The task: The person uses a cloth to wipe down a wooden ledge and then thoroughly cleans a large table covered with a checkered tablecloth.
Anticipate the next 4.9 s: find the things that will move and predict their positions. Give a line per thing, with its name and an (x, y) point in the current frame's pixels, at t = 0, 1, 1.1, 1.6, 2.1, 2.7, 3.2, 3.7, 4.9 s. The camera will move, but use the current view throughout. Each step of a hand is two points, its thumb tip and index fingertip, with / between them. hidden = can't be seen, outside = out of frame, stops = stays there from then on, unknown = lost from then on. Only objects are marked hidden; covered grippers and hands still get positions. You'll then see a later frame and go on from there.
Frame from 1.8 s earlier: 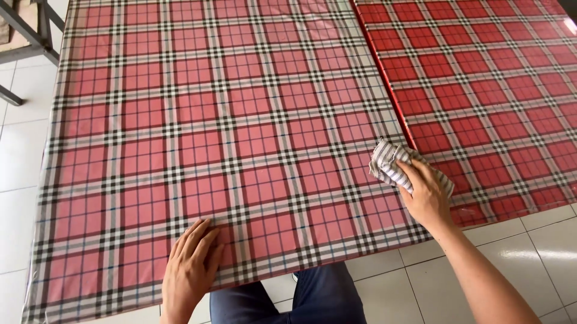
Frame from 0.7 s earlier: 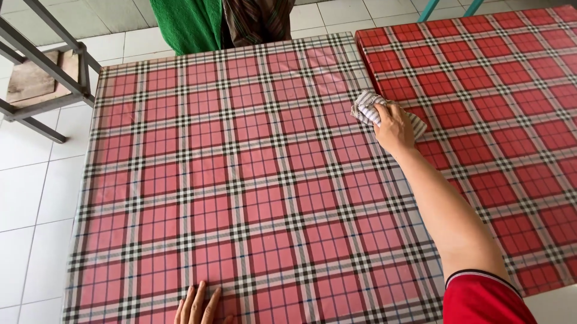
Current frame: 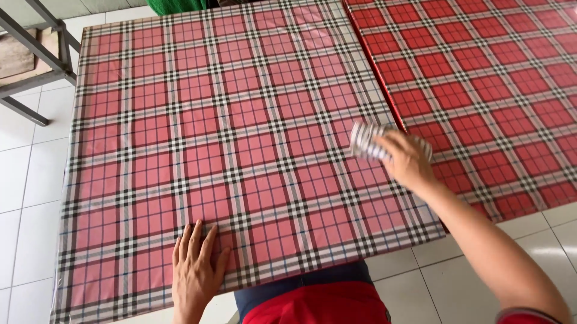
striped gray and white cloth: (389, 143) (297, 155) (281, 180) (337, 94) (348, 63) (347, 59) (339, 57) (300, 86) (287, 68)
left hand: (226, 251)/(214, 228) (222, 230)/(220, 219) (231, 215)/(230, 202) (255, 149)/(256, 140) (264, 125)/(256, 113) stops
right hand: (379, 162)/(374, 139) (294, 161)/(283, 150) (284, 185)/(267, 180) (333, 110)/(322, 91) (341, 74)/(333, 59) (340, 70)/(333, 56) (333, 66)/(327, 51) (301, 91)/(288, 81) (290, 78)/(274, 65)

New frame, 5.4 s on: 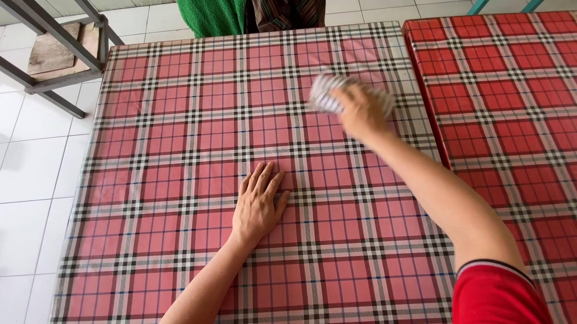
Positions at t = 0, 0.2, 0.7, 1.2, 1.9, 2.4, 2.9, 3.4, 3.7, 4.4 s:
striped gray and white cloth: (350, 95) (317, 133) (370, 61) (383, 56) (418, 171) (462, 280) (469, 291) (435, 179) (421, 129) (407, 63)
right hand: (346, 105)/(333, 90) (323, 139)/(306, 130) (356, 68)/(356, 51) (372, 66)/(381, 46) (410, 189)/(420, 160) (452, 306)/(468, 272) (453, 309)/(476, 281) (422, 194)/(431, 166) (410, 141)/(417, 115) (394, 68)/(407, 50)

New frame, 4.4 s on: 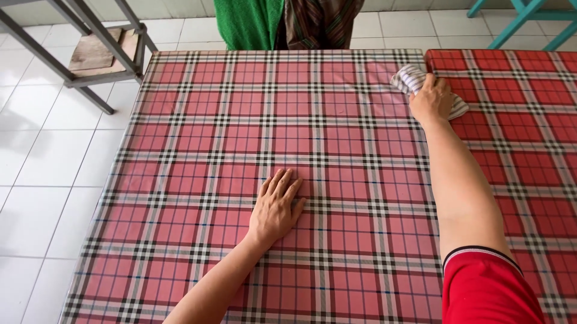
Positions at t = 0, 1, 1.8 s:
striped gray and white cloth: (426, 91) (350, 130) (369, 166)
right hand: (413, 94)/(427, 79) (347, 138)/(331, 125) (374, 171)/(356, 159)

